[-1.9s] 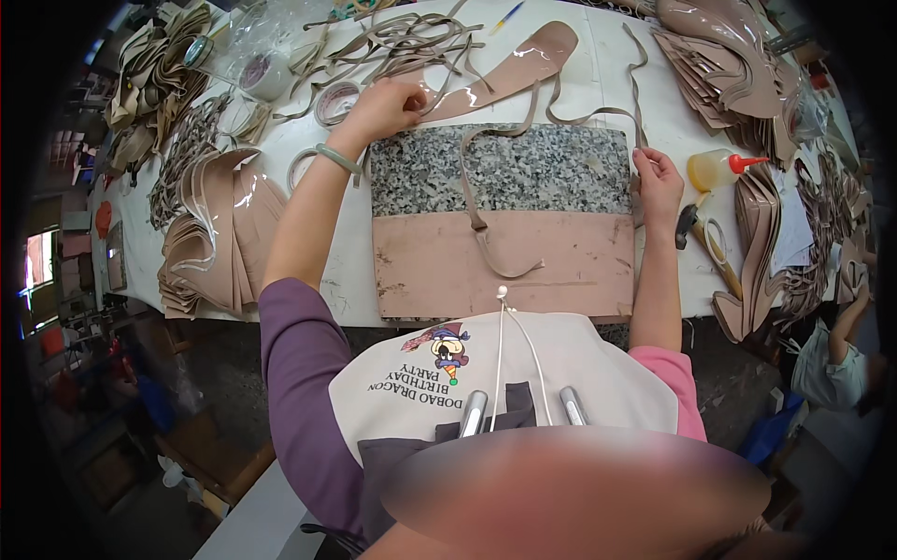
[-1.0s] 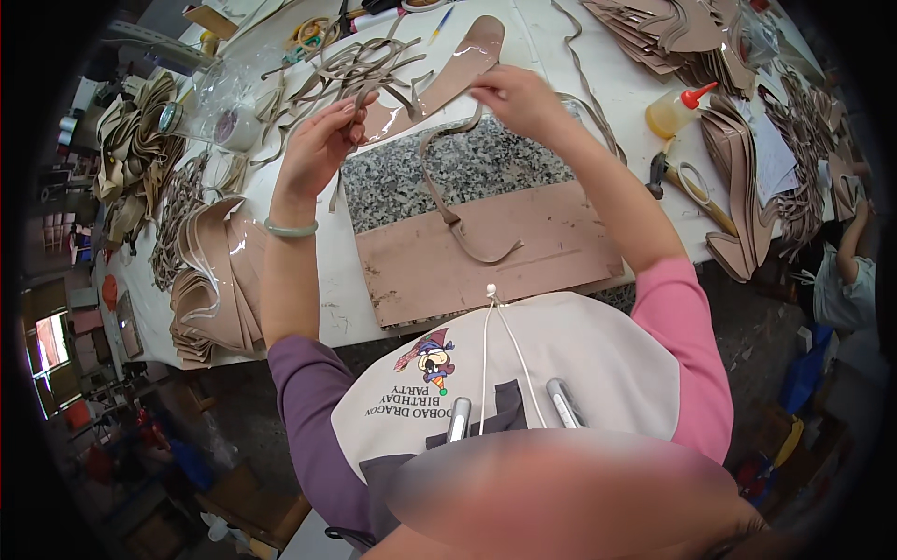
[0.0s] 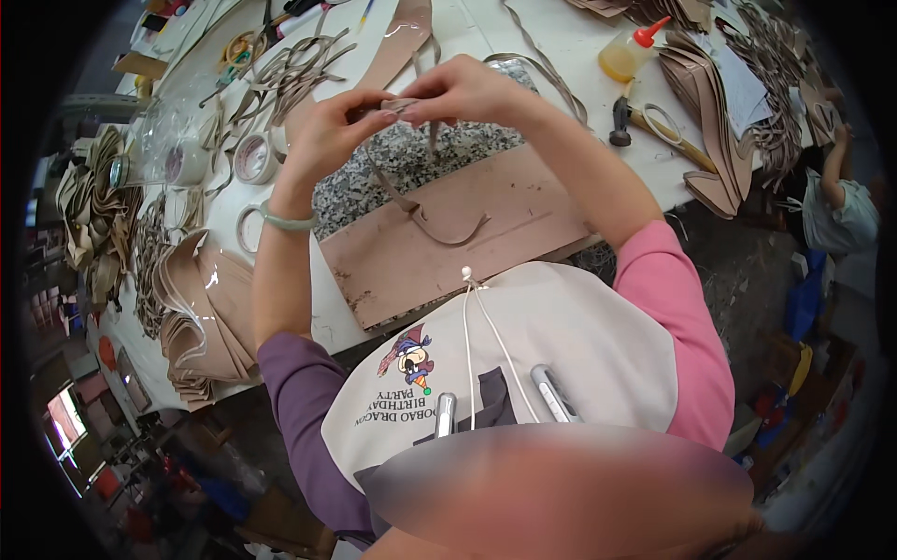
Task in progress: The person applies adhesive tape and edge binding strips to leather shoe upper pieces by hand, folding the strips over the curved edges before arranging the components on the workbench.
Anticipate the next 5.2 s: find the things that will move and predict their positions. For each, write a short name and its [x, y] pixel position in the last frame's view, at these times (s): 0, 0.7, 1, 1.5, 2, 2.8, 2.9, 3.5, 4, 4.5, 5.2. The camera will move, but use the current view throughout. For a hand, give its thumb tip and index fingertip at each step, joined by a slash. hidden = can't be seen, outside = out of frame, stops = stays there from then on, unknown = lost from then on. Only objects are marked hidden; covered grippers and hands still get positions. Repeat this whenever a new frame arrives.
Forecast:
thin taupe leather strap with loop: [408, 206] [408, 206] [408, 206] [408, 206] [303, 172] [345, 232] [345, 232] [345, 232] [345, 232] [317, 232] [309, 246]
thin taupe leather strap with loop: [397, 106] [447, 129] [441, 161] [415, 224] [347, 247] [345, 248] [345, 248] [345, 248] [345, 248] [343, 288] [335, 303]
thin taupe leather strap with loop: hidden hidden hidden hidden [312, 65] [282, 82] [336, 83] [362, 155] [498, 127] [520, 129] [522, 131]
left hand: [388, 116]/[388, 101] [431, 132]/[421, 130] [432, 155]/[420, 155] [403, 219]/[403, 208] [346, 248]/[345, 238] [291, 118]/[311, 96] [296, 123]/[316, 99] [316, 142]/[333, 123] [406, 134]/[417, 136] [367, 263]/[353, 256] [275, 124]/[275, 113]
right hand: [409, 112]/[399, 105] [498, 140]/[487, 131] [509, 164]/[498, 154] [458, 251]/[448, 240] [324, 77]/[321, 76] [296, 67]/[279, 51] [328, 93]/[328, 84] [404, 174]/[403, 173] [514, 154]/[511, 152] [536, 158]/[534, 158] [536, 160]/[536, 164]

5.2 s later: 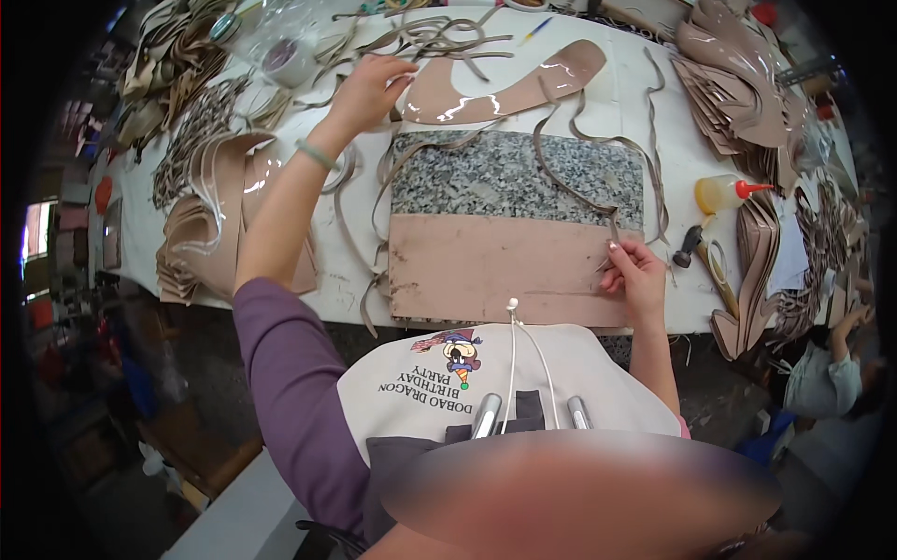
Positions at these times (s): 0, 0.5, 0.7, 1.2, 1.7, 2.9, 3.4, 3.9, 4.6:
thin taupe leather strap with loop: [425, 50] [446, 43] [472, 55] [504, 164] [336, 215] [348, 246] stops
thin taupe leather strap with loop: hidden hidden hidden hidden hidden [420, 104] [532, 182] [595, 203] [606, 208]
left hand: [407, 81]/[412, 70] [418, 15]/[423, 19] [441, 14]/[465, 21] [480, 84]/[499, 84] [318, 180]/[324, 159] [373, 24]/[398, 22] [428, 49]/[461, 44] [576, 106]/[561, 116] [367, 193]/[361, 178]
right hand: [613, 245]/[609, 247] [639, 224]/[639, 218] [599, 145]/[600, 129] [513, 198]/[502, 192] [393, 269]/[391, 257] [445, 43]/[433, 48] [561, 183]/[551, 184] [592, 238]/[601, 219] [606, 229]/[623, 210]

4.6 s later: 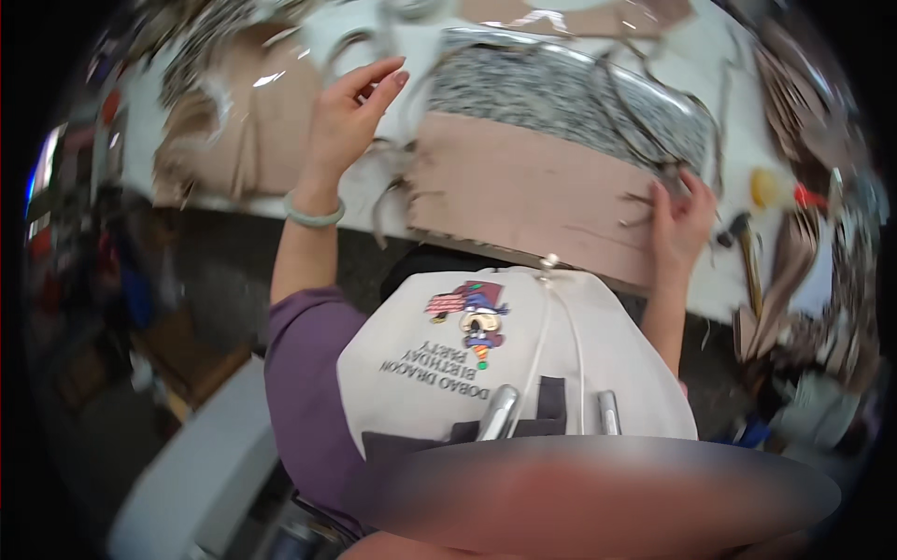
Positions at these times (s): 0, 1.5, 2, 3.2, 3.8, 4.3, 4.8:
stack of curved pink leather shoe uppers: [259, 98] [279, 85] [284, 70] [274, 22] [470, 53] [498, 40] [552, 91]
left hand: [402, 83]/[398, 68] [257, 79]/[229, 76] [277, 71]/[247, 58] [262, 101]/[206, 59] [442, 121]/[391, 13] [437, 132]/outside [478, 142]/[489, 12]
right hand: [661, 188]/[684, 174] [663, 190]/[670, 182] [663, 190]/[670, 182] [673, 193]/[699, 178] [591, 110]/[587, 79] [581, 112]/[587, 99] [623, 179]/[643, 195]

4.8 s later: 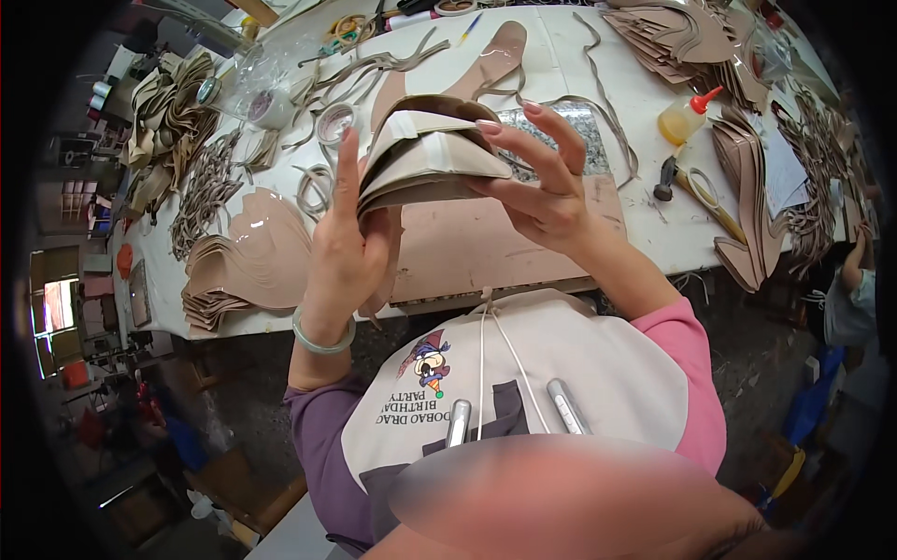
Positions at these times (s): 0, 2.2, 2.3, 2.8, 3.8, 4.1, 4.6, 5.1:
stack of curved pink leather shoe uppers: [418, 157] [283, 206] [262, 223] stops
thin taupe leather strap with loop: hidden [348, 73] [327, 79] [363, 66] [334, 168] [356, 245] [328, 251] [328, 251]
thin taupe leather strap with loop: hidden hidden hidden hidden hidden hidden [346, 74] [308, 103]
left hand: [385, 210]/[347, 133] [265, 159]/[250, 146] [297, 111]/[288, 95] [349, 48]/[372, 35] [315, 111]/[354, 105] [365, 204]/[381, 205] [330, 207]/[326, 200] [309, 122]/[335, 112]
right hand: [485, 185]/[499, 186] [377, 73]/[371, 76] [345, 61]/[340, 64] [380, 62]/[395, 79] [419, 215]/[411, 209] [410, 259]/[404, 247] [363, 71]/[358, 67] [323, 98]/[299, 103]

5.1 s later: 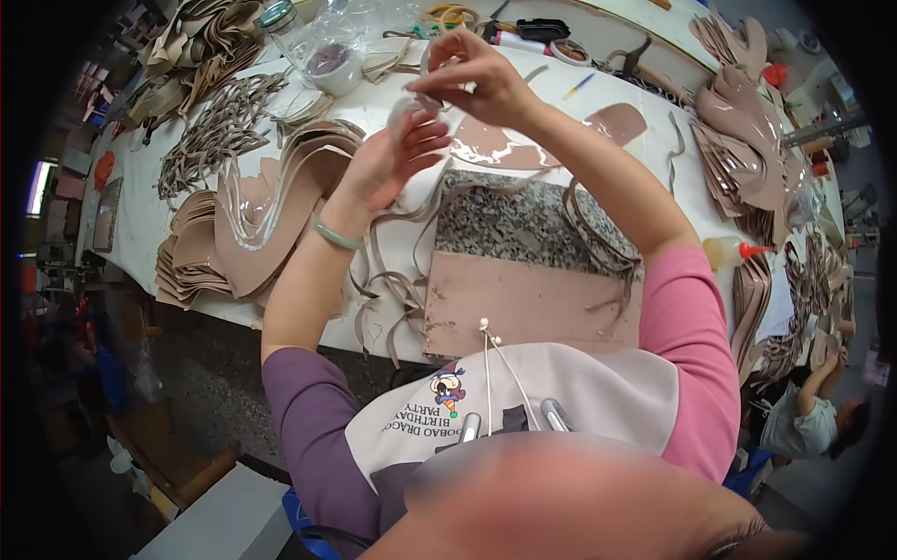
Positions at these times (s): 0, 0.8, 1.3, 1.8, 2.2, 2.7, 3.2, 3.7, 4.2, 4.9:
thin taupe leather strap with loop: [421, 95] [379, 205] [402, 276] [402, 276] hidden hidden hidden hidden hidden hidden
thin taupe leather strap with loop: hidden [423, 76] [432, 65] [499, 110] [559, 240] [587, 321] [591, 313] [623, 276] [629, 267] [629, 267]
thin taupe leather strap with loop: hidden hidden hidden hidden [466, 71] [466, 71] [466, 71] [466, 71] [458, 68] [588, 172]
left hand: [404, 114]/[432, 115] [390, 228]/[392, 230] [379, 189]/[370, 190] [476, 102]/[490, 99] [517, 192]/[524, 180] [545, 281]/[556, 264] [530, 200]/[545, 204] [568, 130]/[568, 130] [471, 41]/[461, 26] [578, 218]/[590, 200]
right hand: [434, 96]/[412, 89] [474, 198]/[449, 194] [441, 60]/[431, 58] [513, 67]/[498, 56] [550, 235]/[520, 242] [573, 308]/[571, 296] [607, 330]/[595, 318] [624, 302]/[628, 297] [641, 300]/[648, 292] [581, 169]/[567, 180]

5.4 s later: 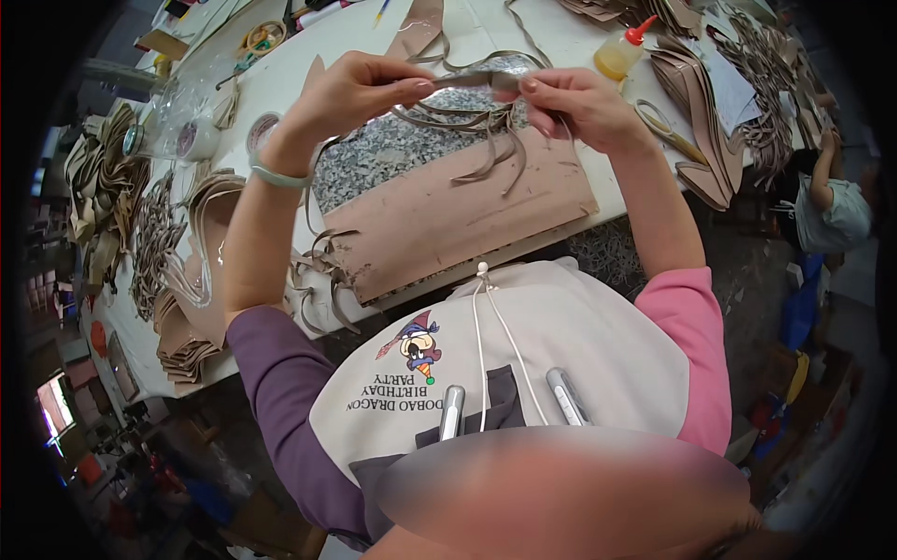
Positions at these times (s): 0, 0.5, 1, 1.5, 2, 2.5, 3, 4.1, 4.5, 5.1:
thin taupe leather strap with loop: [486, 123] [478, 123] [526, 113] [526, 113] hidden hidden hidden hidden hidden hidden
thin taupe leather strap with loop: [498, 116] [483, 117] [528, 102] [528, 102] hidden hidden hidden hidden hidden hidden
thin taupe leather strap with loop: [506, 122] [486, 128] [536, 115] [536, 115] hidden hidden hidden hidden hidden hidden
thin taupe leather strap with loop: [493, 80] [472, 116] [530, 96] [530, 96] hidden hidden hidden hidden hidden hidden
left hand: [424, 87]/[433, 87] [431, 126]/[449, 100] [400, 156]/[396, 130] [342, 257]/[293, 267] [309, 266]/[283, 257] [331, 420]/[324, 412] [360, 491]/[359, 478] [128, 495]/[124, 489] [100, 462]/[98, 458] [97, 429]/[100, 428]
right hand: [520, 88]/[507, 111] [474, 147]/[489, 99] [547, 90]/[548, 63] [367, 227]/[347, 210] [310, 203]/[289, 194] [277, 358]/[263, 362] [274, 470]/[273, 460] [136, 475]/[143, 476] [90, 461]/[93, 463] [88, 408]/[94, 409]

